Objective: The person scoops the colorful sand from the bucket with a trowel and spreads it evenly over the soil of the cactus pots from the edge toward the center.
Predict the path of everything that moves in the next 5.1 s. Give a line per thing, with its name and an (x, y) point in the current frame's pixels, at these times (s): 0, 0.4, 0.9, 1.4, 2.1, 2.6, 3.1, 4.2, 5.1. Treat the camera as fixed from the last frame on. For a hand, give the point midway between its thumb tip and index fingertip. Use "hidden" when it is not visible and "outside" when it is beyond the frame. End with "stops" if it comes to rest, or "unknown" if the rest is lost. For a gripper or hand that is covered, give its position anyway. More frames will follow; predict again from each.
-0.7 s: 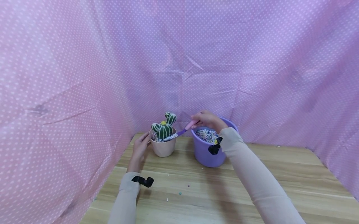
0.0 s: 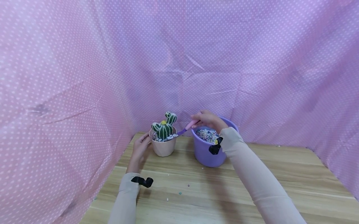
purple trowel with pink handle: (183, 131) (183, 130) (184, 131) (184, 131) (184, 130) (183, 128) (183, 125) (222, 121) (231, 122)
left hand: (148, 135) (148, 135) (148, 135) (148, 135) (148, 134) (149, 132) (149, 131) (143, 133) (193, 126)
right hand: (189, 121) (189, 121) (189, 121) (189, 121) (190, 120) (189, 119) (193, 114) (234, 113) (234, 114)

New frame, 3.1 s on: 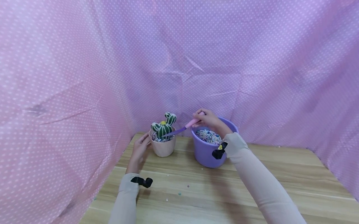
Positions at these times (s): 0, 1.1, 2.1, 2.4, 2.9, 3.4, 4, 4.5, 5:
purple trowel with pink handle: (184, 128) (223, 124) (232, 124) (228, 126) (223, 130) (223, 131) (223, 134) stops
left hand: (148, 135) (142, 137) (194, 129) stops
right hand: (193, 117) (236, 115) (236, 116) (232, 118) (227, 123) stops

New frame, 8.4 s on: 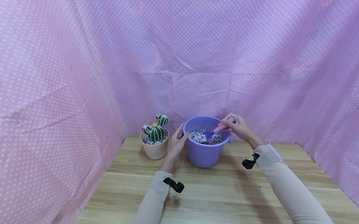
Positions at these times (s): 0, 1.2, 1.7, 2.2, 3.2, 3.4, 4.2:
purple trowel with pink handle: (214, 131) (222, 126) (218, 122) (210, 121) (185, 125) (184, 126) (181, 127)
left hand: (185, 128) (184, 128) (183, 130) (156, 133) (140, 138) (140, 137) (141, 135)
right hand: (222, 124) (231, 119) (228, 114) (219, 115) (194, 117) (192, 117) (189, 118)

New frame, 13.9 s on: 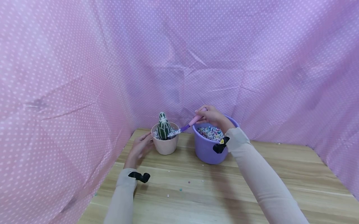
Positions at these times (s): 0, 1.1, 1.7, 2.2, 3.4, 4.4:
right hand: (195, 113) (195, 114) (195, 114) (195, 113) (194, 115) (189, 117)

